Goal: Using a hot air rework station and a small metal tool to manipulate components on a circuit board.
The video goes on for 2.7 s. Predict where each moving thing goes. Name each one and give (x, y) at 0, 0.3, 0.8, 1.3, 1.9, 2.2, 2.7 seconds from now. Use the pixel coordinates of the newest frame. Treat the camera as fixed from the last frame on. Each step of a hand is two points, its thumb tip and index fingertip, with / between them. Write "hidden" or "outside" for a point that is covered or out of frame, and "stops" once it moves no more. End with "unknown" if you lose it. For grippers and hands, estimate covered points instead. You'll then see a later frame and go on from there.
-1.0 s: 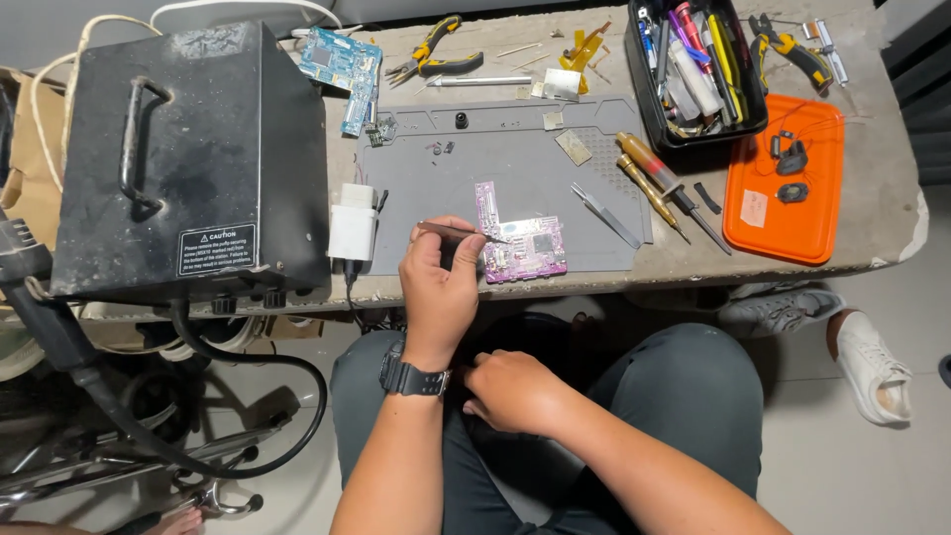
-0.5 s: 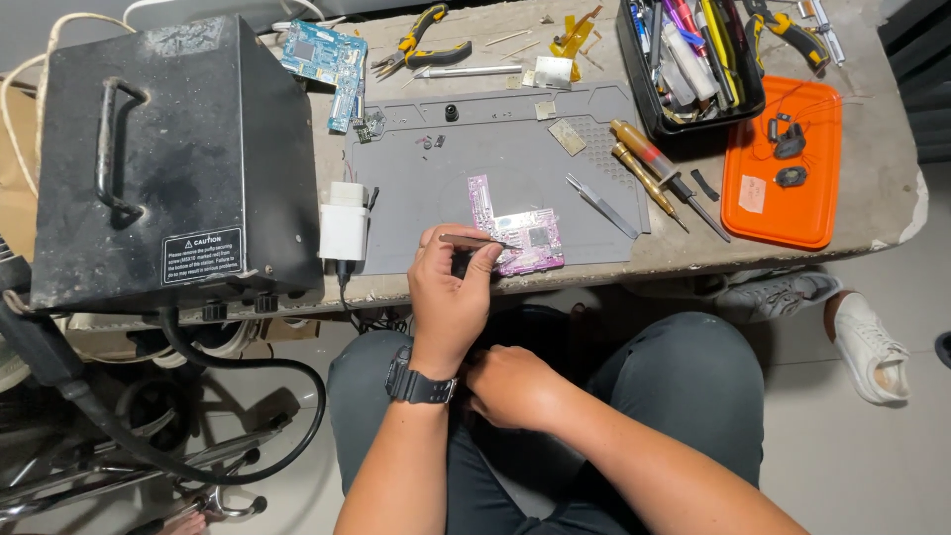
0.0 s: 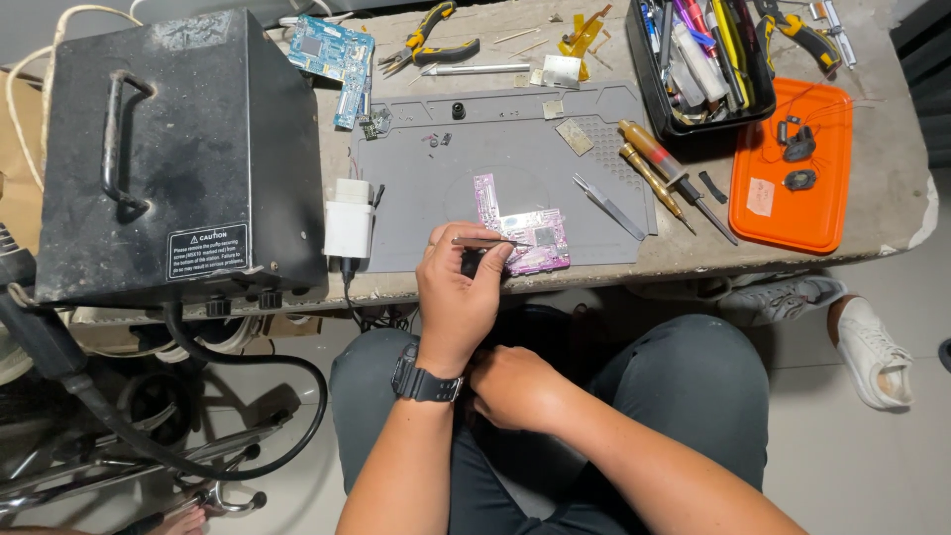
small brownish metal tweezers: (489, 242) (489, 242) (484, 240) (442, 242) stops
left hand: (509, 243)/(497, 241) (510, 243)/(498, 242) (502, 241)/(491, 238) (457, 243)/(451, 244) (456, 247)/(450, 249) (457, 246)/(451, 248) (452, 242)/(448, 239)
right hand: (472, 399)/(492, 389) (471, 400)/(491, 390) (472, 399)/(493, 390) (464, 410)/(478, 390) stops

